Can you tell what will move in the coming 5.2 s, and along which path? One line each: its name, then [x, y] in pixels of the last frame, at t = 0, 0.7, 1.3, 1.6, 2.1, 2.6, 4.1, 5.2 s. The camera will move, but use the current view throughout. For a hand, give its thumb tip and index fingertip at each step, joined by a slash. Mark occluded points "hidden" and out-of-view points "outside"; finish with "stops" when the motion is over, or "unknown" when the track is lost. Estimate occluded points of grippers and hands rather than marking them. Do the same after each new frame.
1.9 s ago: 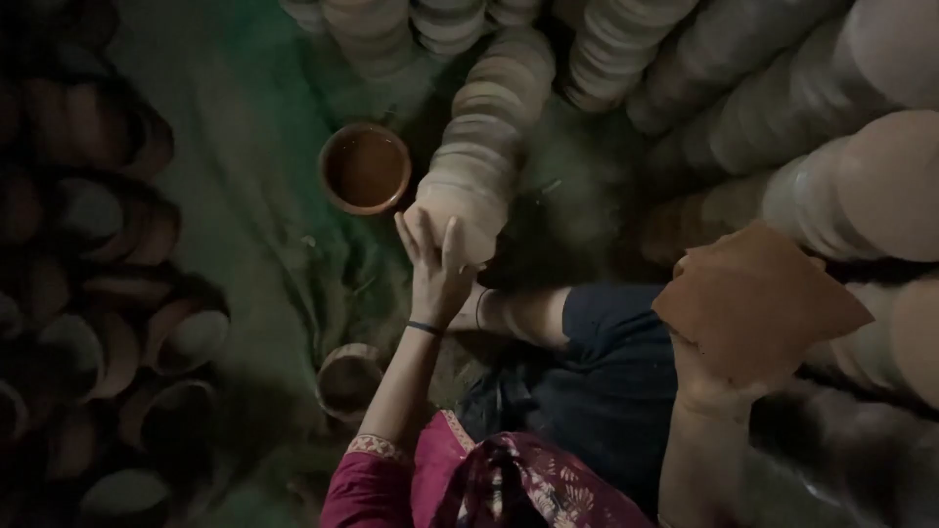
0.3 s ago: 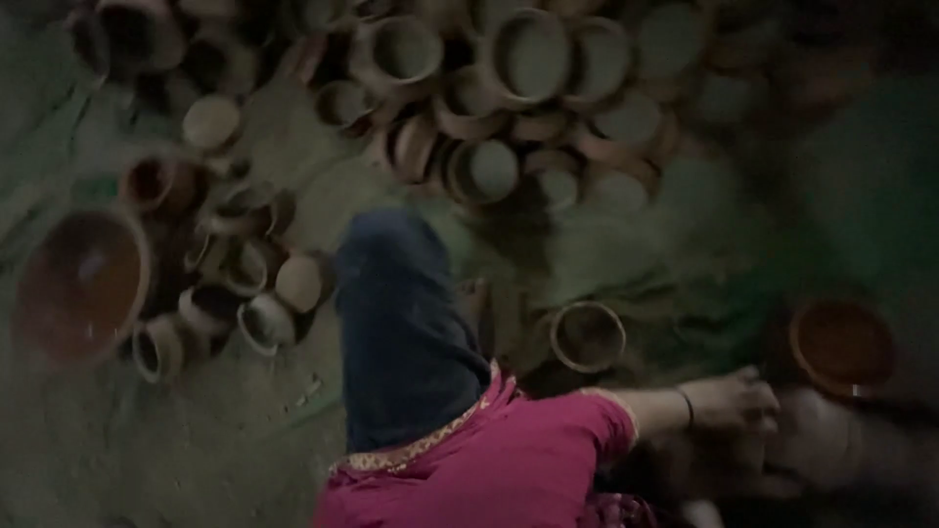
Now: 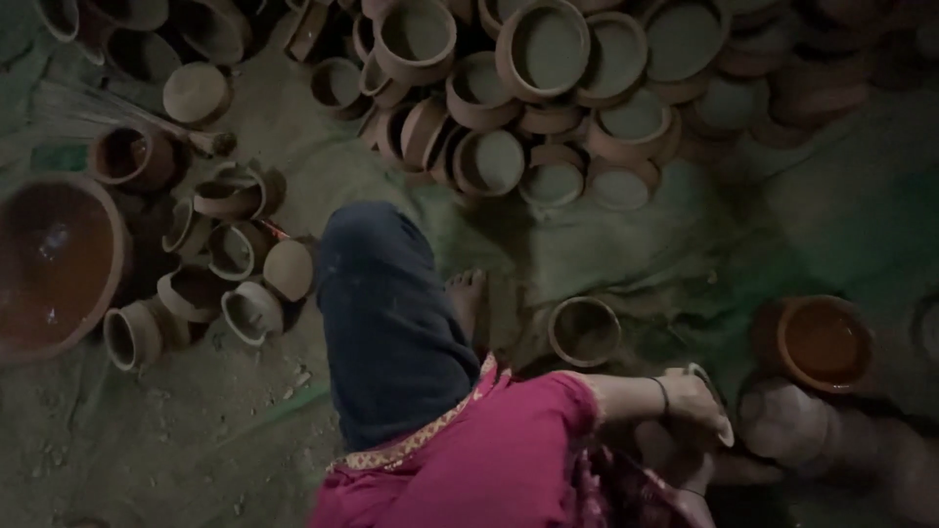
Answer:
orange-stained sponge: hidden [802, 508] [744, 413] [772, 394] [816, 409] [769, 401] [728, 390] [726, 389]
small beige clay pot: [701, 408] [657, 392] [644, 393] [635, 385] [632, 390] [627, 371] [669, 366] [652, 357]
left hand: [709, 439]/[714, 435] [608, 347]/[631, 355] [607, 346]/[641, 363] [584, 342]/[618, 350] [579, 349]/[610, 356] [577, 335]/[607, 340] [598, 318]/[653, 339] [586, 318]/[633, 330]
right hand: [622, 468]/[623, 468] outside/[843, 504] [809, 438]/[794, 402] [836, 423]/[812, 380] [877, 433]/[834, 394] [849, 425]/[803, 393] [748, 415]/[768, 381] [722, 422]/[721, 385]

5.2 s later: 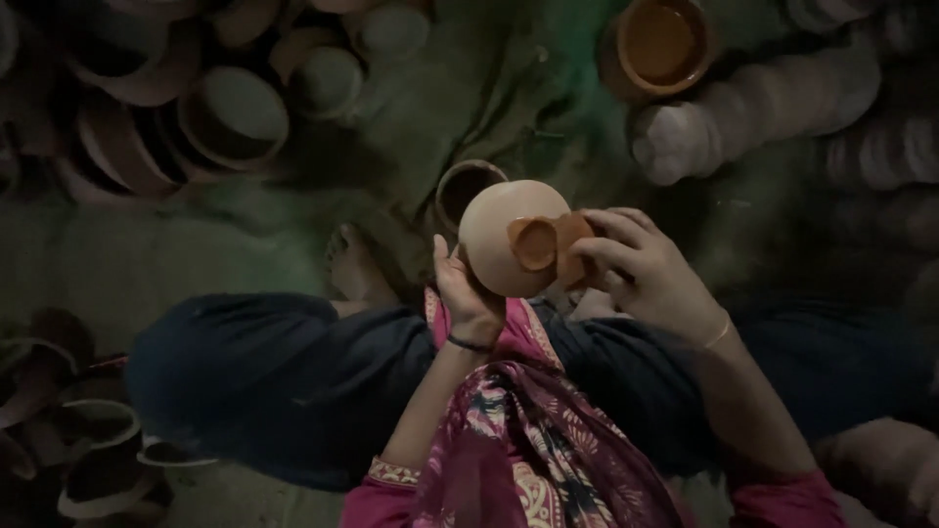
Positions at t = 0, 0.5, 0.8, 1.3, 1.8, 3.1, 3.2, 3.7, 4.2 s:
orange-stained sponge: [577, 249] [576, 263] [563, 253] [551, 209] [555, 249] [572, 220] [563, 224] [562, 185] [588, 236]
small beige clay pot: [515, 238] [515, 225] [511, 230] [514, 235] [516, 228] [499, 208] [492, 211] [530, 222] [508, 231]
left hand: [434, 241]/[484, 222] [424, 241]/[482, 218] [425, 243]/[479, 218] [436, 242]/[496, 216] [432, 247]/[491, 219] [492, 244]/[496, 209] [523, 250]/[515, 220] [560, 275]/[557, 252] [477, 274]/[529, 225]
right hand: [589, 281]/[568, 251] [583, 299]/[574, 283] [566, 291]/[563, 269] [557, 246]/[548, 228] [536, 282]/[537, 276] [575, 209]/[567, 187] [571, 207]/[561, 190] [588, 228]/[571, 196] [587, 301]/[565, 294]

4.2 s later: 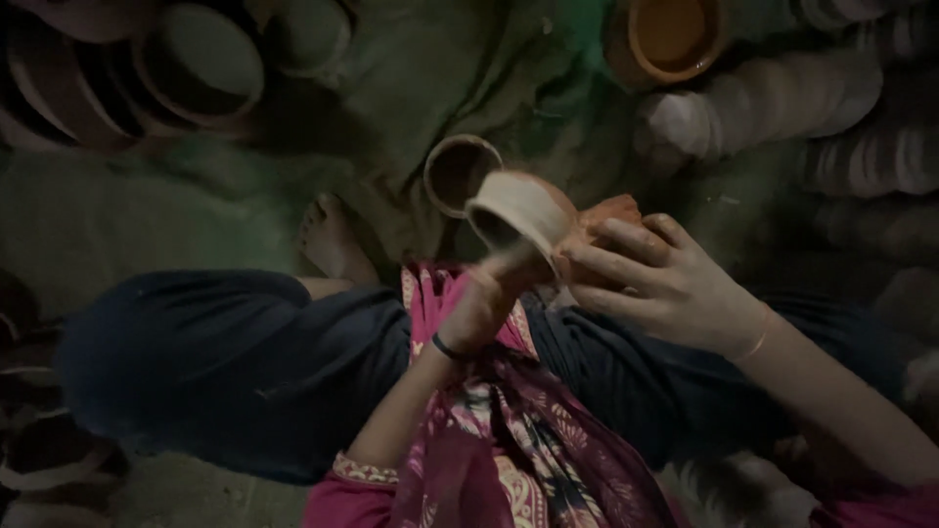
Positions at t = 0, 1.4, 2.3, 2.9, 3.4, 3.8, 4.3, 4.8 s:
orange-stained sponge: [605, 235] [586, 226] [591, 231] [592, 237] [607, 241] [603, 243] [557, 201] [622, 206]
small beige clay pot: [524, 223] [519, 224] [516, 216] [530, 218] [527, 223] [530, 231] [531, 220] [485, 210]
left hand: [491, 264]/[544, 220] [432, 222]/[510, 194] [526, 277]/[549, 230] [454, 240]/[518, 202] [495, 283]/[539, 221] [488, 280]/[548, 223] [571, 303]/[593, 240] [502, 198]/[504, 179]
right hand: [598, 300]/[576, 291] [581, 301]/[569, 276] [584, 299]/[570, 283] [584, 280]/[570, 274] [573, 289]/[578, 275] [587, 282]/[582, 270] [568, 217]/[554, 202] [670, 205]/[649, 181]

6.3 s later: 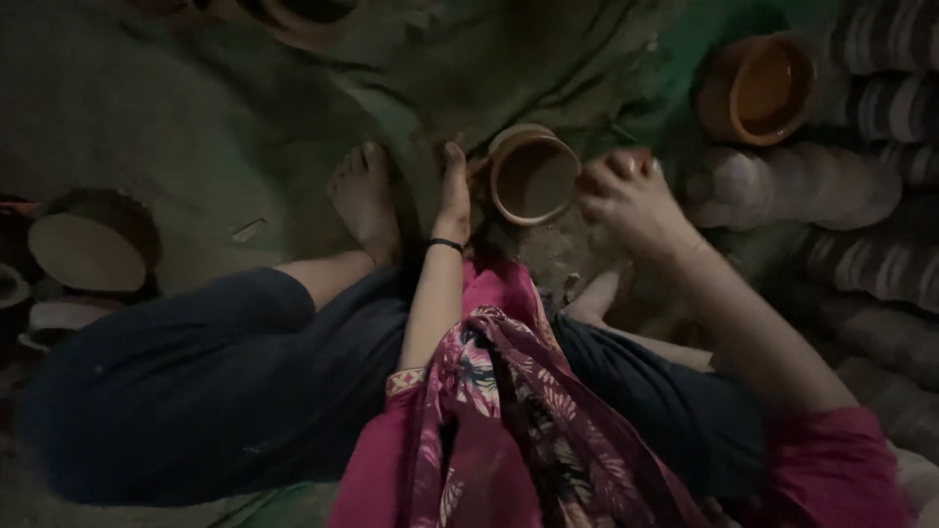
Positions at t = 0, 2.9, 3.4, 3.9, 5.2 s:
orange-stained sponge: [616, 173] hidden hidden hidden [698, 299]
small beige clay pot: [533, 177] outside outside hidden outside
small pale grey clay pot: [728, 188] [728, 188] [728, 188] [728, 188] [554, 243]
left hand: [454, 145]/[462, 136] outside outside outside [510, 191]/[530, 198]

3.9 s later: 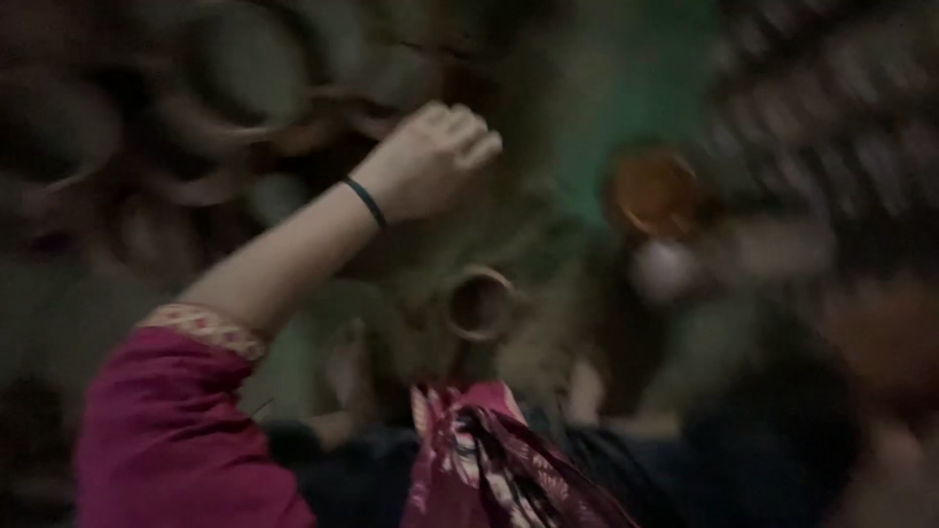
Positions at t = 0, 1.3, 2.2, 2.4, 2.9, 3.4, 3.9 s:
orange-stained sponge: hidden [642, 357] [532, 343] [563, 313] [534, 347] [548, 339] [558, 277]
small pale grey clay pot: [663, 270] [513, 341] [494, 323] [499, 324] [480, 318] [495, 315] [505, 333]
left hand: [477, 153]/[481, 124] [468, 317]/[491, 316] [435, 318]/[462, 307] [435, 319]/[466, 306] [421, 322]/[455, 304] [407, 331]/[464, 308] [434, 332]/[476, 311]

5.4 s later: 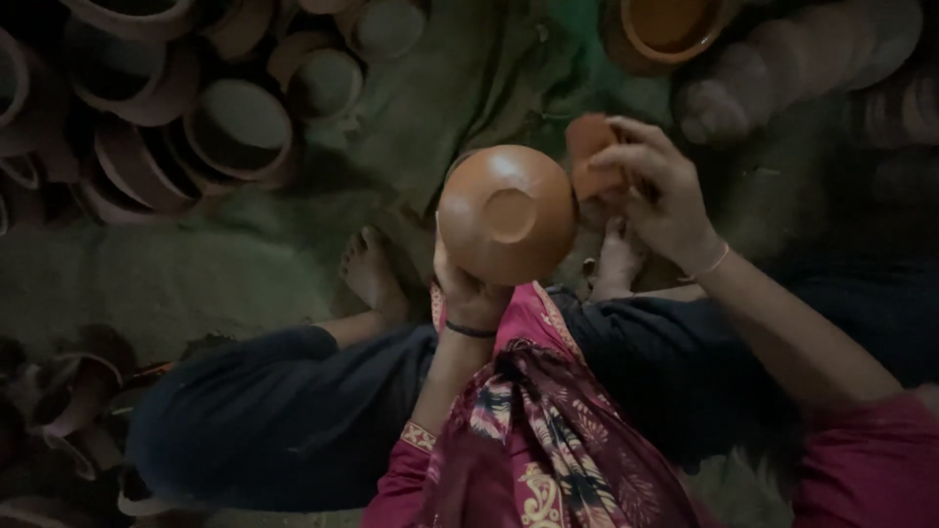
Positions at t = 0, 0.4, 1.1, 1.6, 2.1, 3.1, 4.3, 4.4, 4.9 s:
orange-stained sponge: [593, 158] [571, 225] [564, 215] [559, 227] [564, 222] [565, 228] [560, 227] [558, 227] [570, 230]
small pale grey clay pot: [506, 214] [498, 208] [495, 218] [488, 222] [484, 213] [493, 224] [487, 209] [482, 212] [515, 222]
left hand: [447, 222]/[473, 195] [475, 221]/[495, 186] [402, 241]/[480, 196] [391, 256]/[473, 200] [438, 267]/[498, 213] [466, 252]/[496, 199] [536, 296]/[540, 230] [458, 254]/[484, 192] [468, 244]/[511, 198]
right hand: [605, 203]/[590, 188] [574, 209]/[570, 186] [565, 293]/[552, 270] [551, 283]/[538, 277] [563, 283]/[545, 276] [568, 276]/[549, 268] [558, 278]/[546, 263] [561, 277]/[547, 260] [568, 280]/[558, 257]

